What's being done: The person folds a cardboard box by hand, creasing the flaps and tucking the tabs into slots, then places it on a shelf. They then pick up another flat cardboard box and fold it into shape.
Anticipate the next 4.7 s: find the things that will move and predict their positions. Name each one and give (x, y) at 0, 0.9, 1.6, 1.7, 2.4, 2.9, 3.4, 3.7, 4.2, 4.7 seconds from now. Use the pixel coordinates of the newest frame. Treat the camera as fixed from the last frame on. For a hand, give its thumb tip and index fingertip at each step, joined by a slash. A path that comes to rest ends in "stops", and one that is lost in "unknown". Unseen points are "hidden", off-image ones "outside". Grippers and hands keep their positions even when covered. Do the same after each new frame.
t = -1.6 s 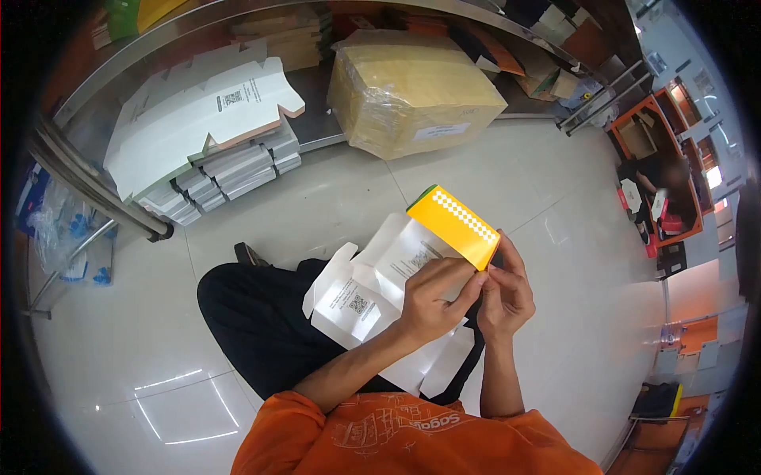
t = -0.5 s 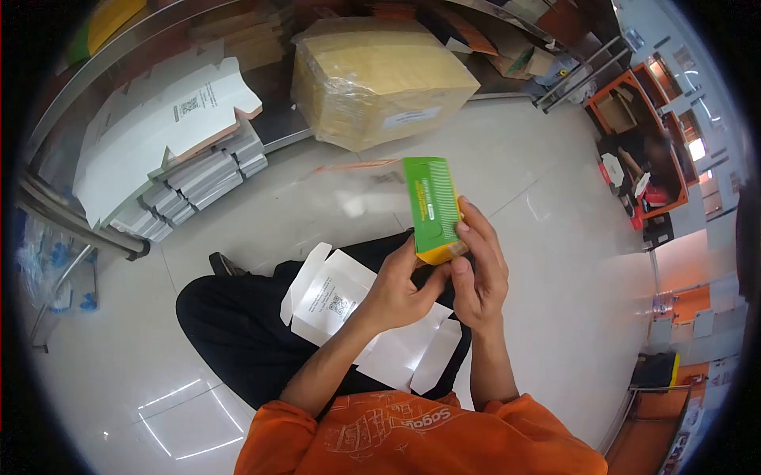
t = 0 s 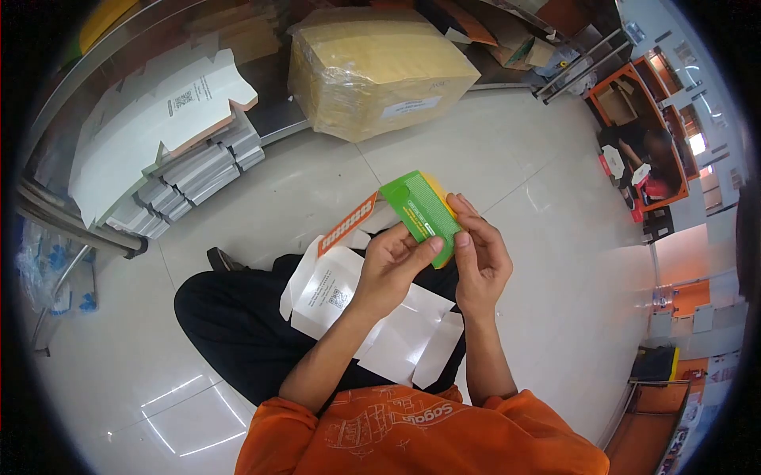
printed cardboard burger box: (398, 217) (365, 227) (366, 232) (360, 233) (366, 248) (536, 11) outside outside outside outside
left hand: (438, 237)/(446, 222) (420, 220)/(412, 206) (414, 219)/(412, 209) (421, 226)/(417, 214) (450, 255)/(437, 246) unknown
right hand: (460, 231)/(455, 219) (443, 242)/(445, 221) (437, 239)/(441, 215) (439, 240)/(441, 216) (417, 252)/(436, 207) (529, 15)/(516, 5) outside outside outside outside

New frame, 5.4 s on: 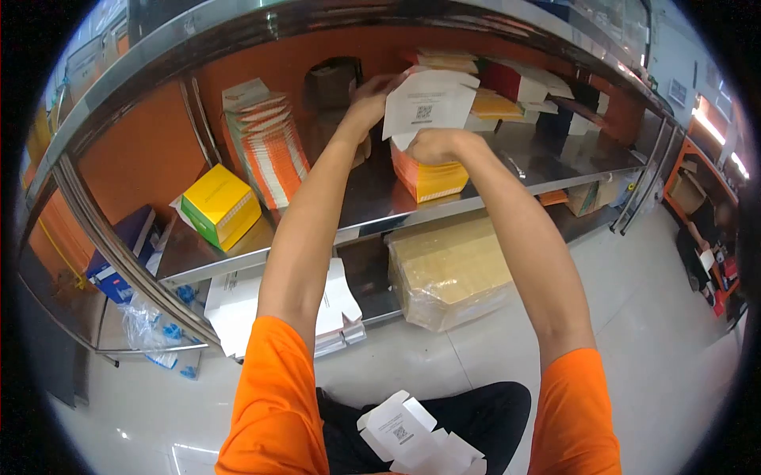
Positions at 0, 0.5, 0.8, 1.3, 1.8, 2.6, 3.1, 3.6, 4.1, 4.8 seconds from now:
printed cardboard burger box: (419, 442) (419, 442) (432, 463) (469, 442) (460, 441) (462, 438) (457, 432) (454, 436) (454, 435) (445, 430)
left hand: (406, 76)/(398, 76) (403, 402)/(399, 381) (396, 420)/(390, 403) (490, 455)/(491, 438) (486, 448)/(488, 447) (487, 453)/(492, 453) (475, 451)/(481, 448) (473, 453)/(479, 446) (471, 449)/(478, 444) (465, 443)/(471, 442)
right hand: (408, 149)/(414, 149) (536, 411)/(547, 396) (478, 473)/(487, 465) (520, 445)/(520, 436) (500, 446)/(503, 445) (496, 452)/(496, 453) (488, 456)/(489, 452) (485, 457)/(485, 448) (484, 459)/(484, 449) (477, 465)/(480, 461)

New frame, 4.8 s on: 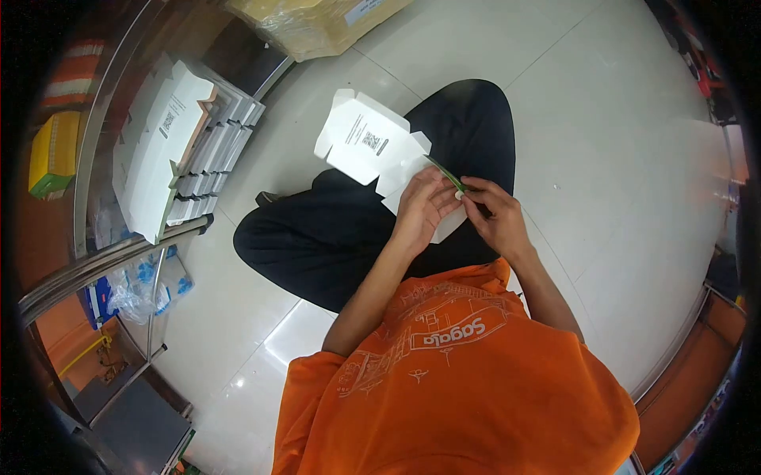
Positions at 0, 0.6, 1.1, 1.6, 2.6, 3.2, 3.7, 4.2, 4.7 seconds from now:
printed cardboard burger box: (392, 160) (391, 142) (383, 149) (385, 160) (393, 213) (385, 214) (389, 228) (400, 219) (413, 194)
left hand: (432, 170)/(443, 167) (454, 195)/(444, 165) (437, 186)/(434, 171) (405, 160)/(408, 160) (421, 196)/(402, 173) (414, 204)/(387, 175) (409, 208)/(381, 179) (402, 198)/(379, 166) (430, 189)/(419, 153)
right hand: (467, 200)/(467, 193) (461, 200)/(457, 196) (448, 203)/(453, 200) (436, 200)/(440, 187) (432, 179)/(435, 175) (438, 191)/(438, 184) (443, 192)/(442, 186) (448, 194)/(464, 166) (437, 174)/(437, 148)

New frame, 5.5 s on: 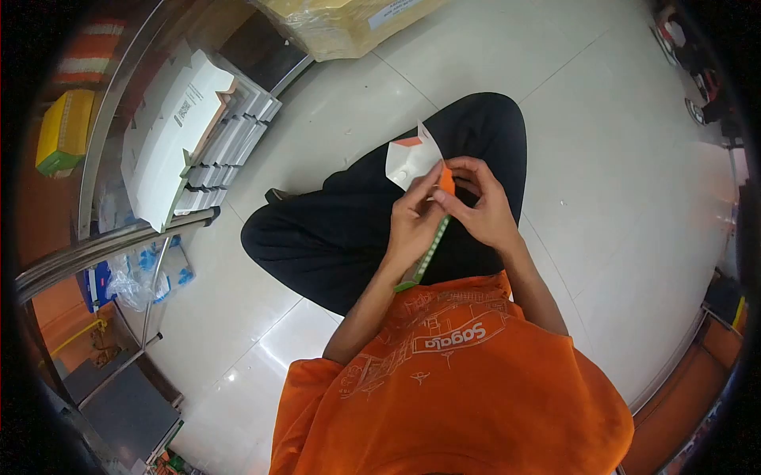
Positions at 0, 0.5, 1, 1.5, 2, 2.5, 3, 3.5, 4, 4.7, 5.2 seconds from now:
printed cardboard burger box: (426, 190) (432, 197) (431, 202) (430, 202) (430, 201) (429, 200) (427, 195) (429, 221) (420, 216) stops
left hand: (446, 193)/(436, 158) (445, 196)/(441, 188) (444, 189)/(445, 182) (441, 189)/(445, 179) (443, 189)/(445, 181) (439, 185)/(444, 175) (438, 187)/(442, 176) (447, 208)/(448, 195) (429, 193)/(430, 186) stops
right hand: (442, 188)/(446, 171) (464, 171)/(464, 167) (457, 185)/(459, 173) (456, 186)/(458, 175) (454, 185)/(457, 174) (453, 186)/(454, 182) (451, 191)/(451, 187) (444, 196)/(439, 178) (444, 190)/(443, 180) (439, 193)/(443, 185) (439, 200)/(440, 193)

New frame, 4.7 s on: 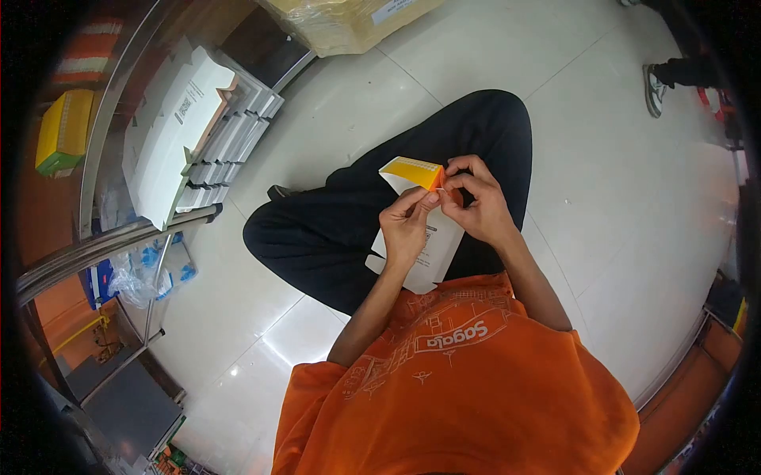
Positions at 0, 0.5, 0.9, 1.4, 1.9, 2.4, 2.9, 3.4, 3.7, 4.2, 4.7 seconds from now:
printed cardboard burger box: (424, 214) (422, 216) (423, 215) (422, 218) (424, 218) (425, 220) (388, 198) (384, 182) (409, 177) (431, 192) (456, 196)
left hand: (435, 193)/(433, 184) (431, 194)/(434, 187) (432, 198)/(435, 191) (428, 196)/(433, 189) (416, 189)/(424, 189) (415, 183)/(414, 184) (391, 183)/(394, 179) (386, 191)/(392, 170) (433, 204)/(434, 182) (470, 199)/(471, 190) (491, 205)/(493, 192)
right hand: (444, 192)/(448, 184) (444, 199)/(445, 191) (445, 203)/(449, 194) (438, 198)/(443, 192) (436, 197)/(436, 187) (430, 203)/(429, 182) (403, 246)/(413, 190) (402, 248)/(405, 214) (437, 215)/(445, 183) (490, 200)/(492, 195) (511, 207)/(513, 201)

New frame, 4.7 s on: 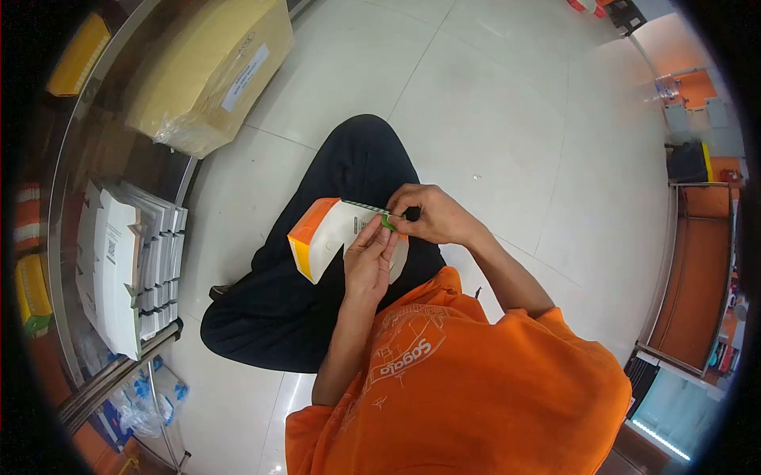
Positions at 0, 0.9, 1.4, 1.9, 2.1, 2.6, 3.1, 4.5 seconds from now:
printed cardboard burger box: (345, 235) (324, 230) (313, 226) (309, 230) (308, 228) (313, 236) (304, 242) (239, 233)
left hand: (382, 226)/(381, 213) (361, 220)/(362, 207) (354, 221)/(356, 208) (350, 222)/(351, 208) (348, 221)/(350, 207) (347, 229)/(350, 215) (339, 233)/(347, 223) (267, 241)/(238, 220)
right hand: (396, 220)/(397, 214) (377, 210)/(378, 204) (369, 217)/(371, 211) (365, 220)/(364, 213) (362, 221)/(362, 214) (356, 226)/(360, 219) (351, 230)/(353, 228) (286, 239)/(277, 230)

